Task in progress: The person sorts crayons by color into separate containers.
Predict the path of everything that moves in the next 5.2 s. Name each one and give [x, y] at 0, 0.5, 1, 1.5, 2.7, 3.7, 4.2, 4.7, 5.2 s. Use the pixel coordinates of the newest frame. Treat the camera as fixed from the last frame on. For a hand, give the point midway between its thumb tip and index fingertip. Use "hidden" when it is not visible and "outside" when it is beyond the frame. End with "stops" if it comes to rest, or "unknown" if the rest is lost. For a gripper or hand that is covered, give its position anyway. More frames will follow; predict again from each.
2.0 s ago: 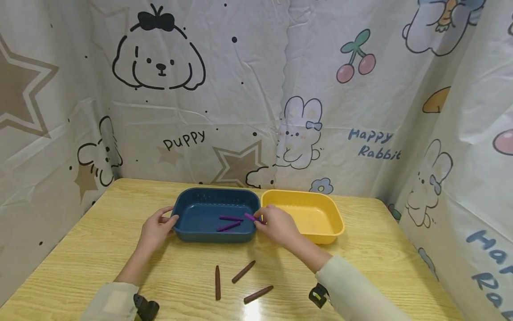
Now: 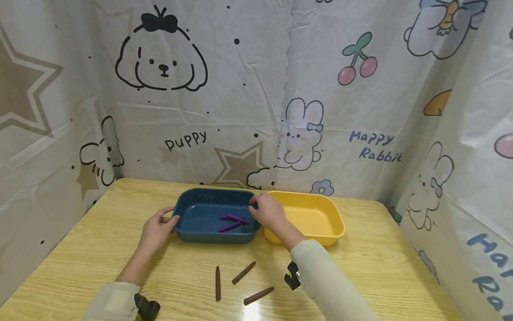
brown crayon: [218, 284] [218, 284] [218, 284] [218, 284] [218, 284] [218, 283] [220, 277] [224, 270] [235, 248]
left hand: [179, 210] [179, 210] [178, 208] [174, 207] [205, 253] [222, 281] [221, 278] [225, 271] [235, 248]
right hand: [250, 206] [259, 204] [279, 199] [310, 202] [336, 216] stops

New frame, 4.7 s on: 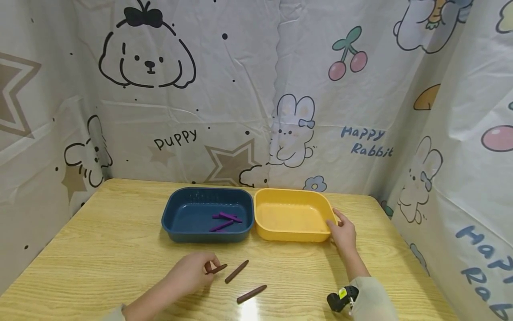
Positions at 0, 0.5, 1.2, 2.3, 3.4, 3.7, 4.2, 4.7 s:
brown crayon: [216, 270] [226, 247] [246, 224] [267, 209] [276, 206] [272, 223] stops
left hand: [217, 271] [227, 248] [246, 225] [267, 210] [277, 207] [277, 206] [270, 212] [265, 217]

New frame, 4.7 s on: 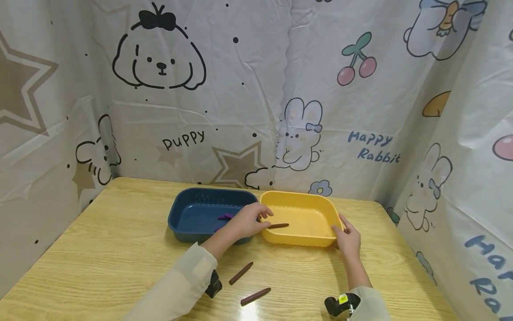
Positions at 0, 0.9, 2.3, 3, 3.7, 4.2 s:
brown crayon: [241, 273] [241, 273] [243, 269] [252, 239] [269, 216] [277, 209]
left hand: [271, 220] [251, 246] [242, 270] [250, 241] [266, 217] [274, 210]

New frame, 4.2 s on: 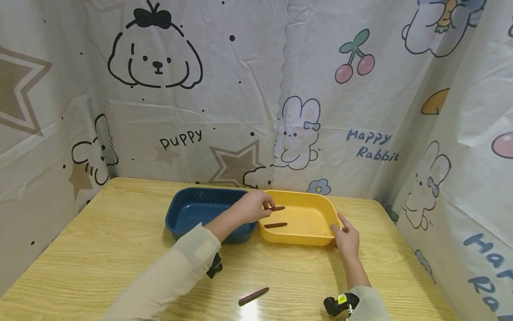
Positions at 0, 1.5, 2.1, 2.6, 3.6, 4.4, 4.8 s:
brown crayon: [275, 209] [278, 204] [274, 229] stops
left hand: [272, 210] [277, 206] [271, 207] [267, 208] [257, 211] [246, 220] [243, 230]

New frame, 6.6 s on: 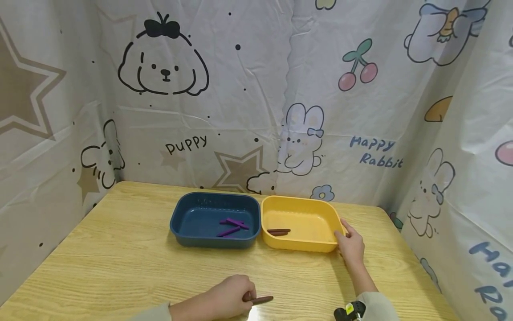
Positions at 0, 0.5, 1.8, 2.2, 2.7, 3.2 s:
brown crayon: [259, 300] [259, 279] [270, 221] [273, 214] [277, 211] [276, 206]
left hand: [253, 301] [253, 280] [264, 222] [267, 217] [271, 213] [271, 208]

